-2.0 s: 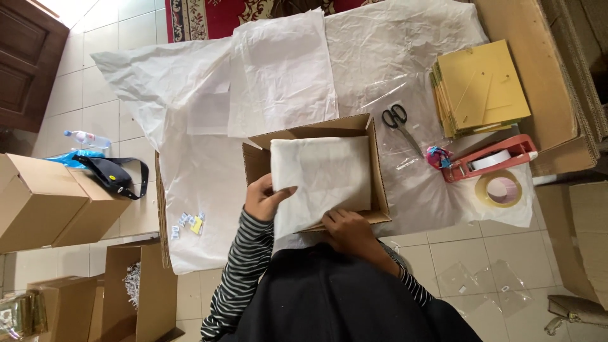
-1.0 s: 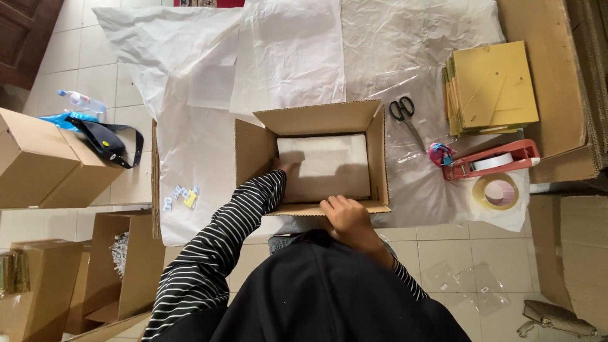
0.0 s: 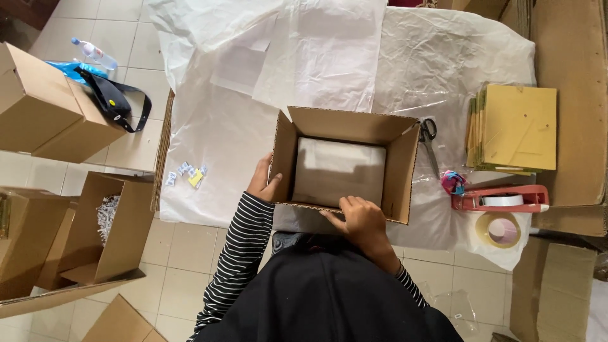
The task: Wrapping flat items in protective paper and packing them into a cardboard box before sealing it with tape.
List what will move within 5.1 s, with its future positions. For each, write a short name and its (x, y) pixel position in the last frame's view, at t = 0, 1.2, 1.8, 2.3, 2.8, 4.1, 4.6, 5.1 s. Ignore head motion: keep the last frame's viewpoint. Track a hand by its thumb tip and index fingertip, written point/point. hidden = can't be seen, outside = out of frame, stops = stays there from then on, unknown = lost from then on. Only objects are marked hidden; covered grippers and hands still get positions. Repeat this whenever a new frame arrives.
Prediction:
left hand: (282, 175)/(274, 152) (313, 194)/(321, 164) (320, 192)/(322, 161) (317, 187)/(322, 165) (278, 179)/(311, 175) (307, 179)/(296, 156) (325, 180)/(305, 152) (326, 182)/(301, 155)
right hand: (325, 216)/(345, 213) (368, 203)/(381, 185) (386, 192)/(395, 168) (378, 196)/(368, 191) (395, 186)/(373, 181) (381, 187)/(400, 174) (355, 135)/(378, 105) (344, 178)/(353, 155)

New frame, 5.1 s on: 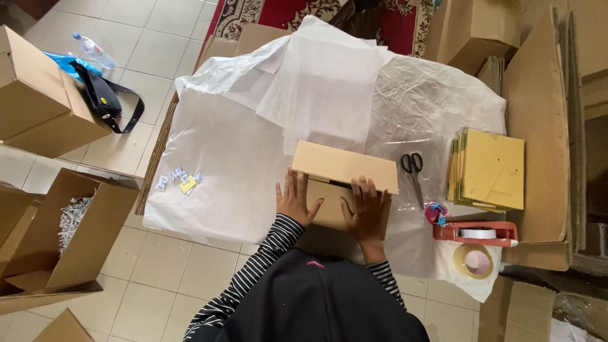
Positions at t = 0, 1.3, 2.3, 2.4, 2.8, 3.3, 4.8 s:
left hand: (323, 200)/(303, 172) (303, 180)/(289, 176) (302, 177)/(288, 181) (302, 177)/(288, 180) (301, 178)/(288, 181) (301, 178)/(288, 179) (313, 178)/(309, 160)
right hand: (341, 198)/(352, 177) (367, 195)/(385, 198) (374, 192)/(388, 196) (374, 191)/(387, 195) (375, 192)/(387, 195) (375, 192)/(389, 194) (374, 191)/(379, 177)

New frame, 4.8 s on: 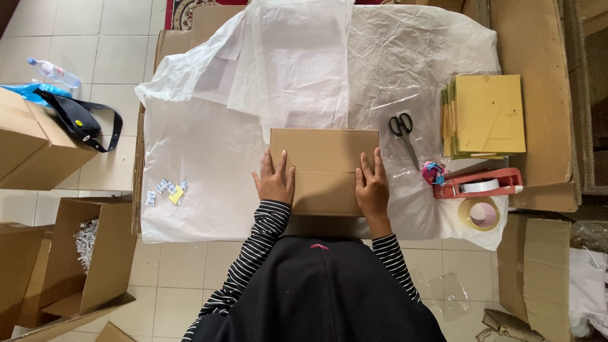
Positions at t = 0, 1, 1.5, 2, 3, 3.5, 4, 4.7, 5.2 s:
brown cardboard box: (324, 172) (320, 171) (319, 173) (315, 172) (309, 173) (312, 176) (315, 176) stops
roll of clear packing tape: (479, 214) (479, 214) (479, 214) (479, 214) (483, 215) (453, 215) (358, 172) (355, 179) (356, 181)
left hand: (293, 169)/(285, 152) (349, 191)/(356, 172) (348, 191)/(356, 172) (349, 192)/(356, 172) (350, 176)/(352, 177) (350, 174)/(358, 174) (349, 197)/(348, 165) (348, 203)/(350, 178) (351, 202)/(347, 183)
right hand: (359, 170)/(362, 155) (361, 171)/(374, 147) (369, 172)/(378, 153) (373, 176)/(374, 172) (460, 225)/(471, 223) (441, 222)/(438, 227) (358, 192)/(359, 187) (383, 183)/(383, 180) (374, 161)/(375, 179)

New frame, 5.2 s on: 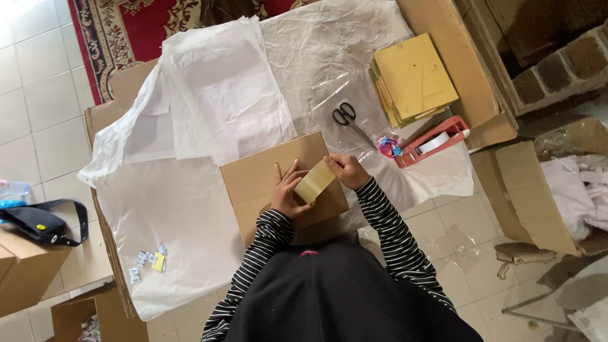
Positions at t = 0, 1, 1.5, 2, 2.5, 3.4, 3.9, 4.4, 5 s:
roll of clear packing tape: (315, 181) (316, 184) (296, 179) (316, 174) (316, 177) (324, 176) (322, 175) (322, 176) (336, 169)
left hand: (319, 203)/(309, 186) (315, 196)/(302, 176) (287, 180)/(269, 168) (302, 185)/(297, 161) (302, 188)/(293, 170) (309, 190)/(307, 169) (308, 191)/(310, 167) (309, 189)/(310, 167) (314, 183)/(312, 169)
right hand: (325, 157)/(333, 172) (325, 173)/(338, 177) (313, 162)/(326, 168) (354, 150)/(362, 163) (350, 159)/(355, 173) (351, 159)/(356, 171) (346, 163)/(350, 176) (338, 165)/(339, 178) (332, 169)/(335, 182)

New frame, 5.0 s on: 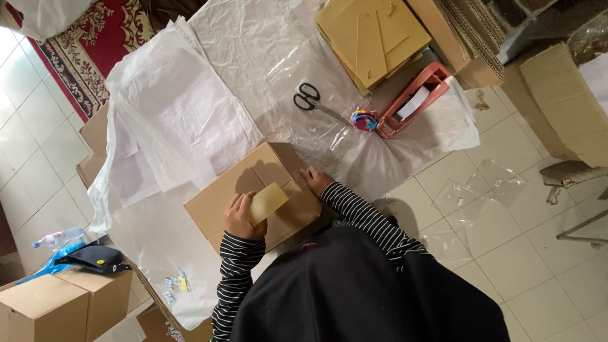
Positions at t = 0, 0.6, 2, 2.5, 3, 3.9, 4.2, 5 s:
brown cardboard box: (254, 202) (254, 202) (250, 212) (246, 215) (248, 215) (237, 222) (232, 226) (238, 223)
roll of clear packing tape: (267, 202) (268, 203) (236, 223) (229, 229) (206, 247) (178, 266) (181, 265) (186, 264)
left hand: (262, 212)/(257, 196) (263, 212)/(258, 196) (236, 235)/(223, 216) (234, 242)/(216, 228) (219, 257)/(199, 244) (179, 261)/(173, 265) (179, 259)/(174, 262) (183, 257)/(177, 264)
right hand: (300, 169)/(310, 180) (306, 189)/(297, 169) (294, 205)/(294, 171) (295, 203)/(293, 172) (297, 202)/(294, 171) (292, 204)/(283, 183) (285, 211)/(275, 197) (255, 266)/(219, 243)

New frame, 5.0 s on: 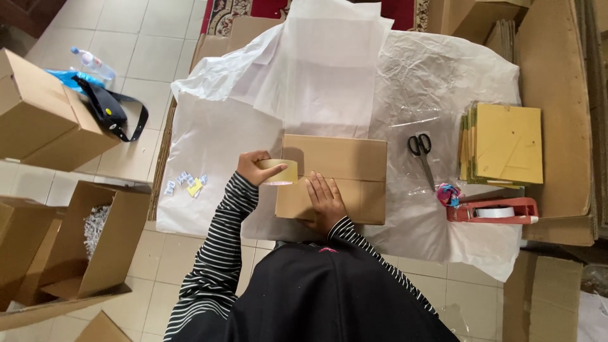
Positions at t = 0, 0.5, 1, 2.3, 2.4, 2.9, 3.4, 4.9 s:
roll of clear packing tape: (278, 172) (279, 172) (271, 170) (268, 171) stops
left hand: (284, 166)/(270, 167) (291, 168)/(276, 170) (283, 164)/(265, 163) (277, 168)/(261, 167) (277, 168)/(261, 166) (277, 170)/(263, 167) (279, 171)/(266, 166) (274, 169)/(258, 163)
right hand: (302, 223)/(306, 181) (311, 226)/(308, 183) (311, 225)/(308, 183) (322, 220)/(315, 195) (322, 219)/(316, 196) (325, 220)/(317, 197) (342, 210)/(371, 176) (277, 218)/(275, 173)

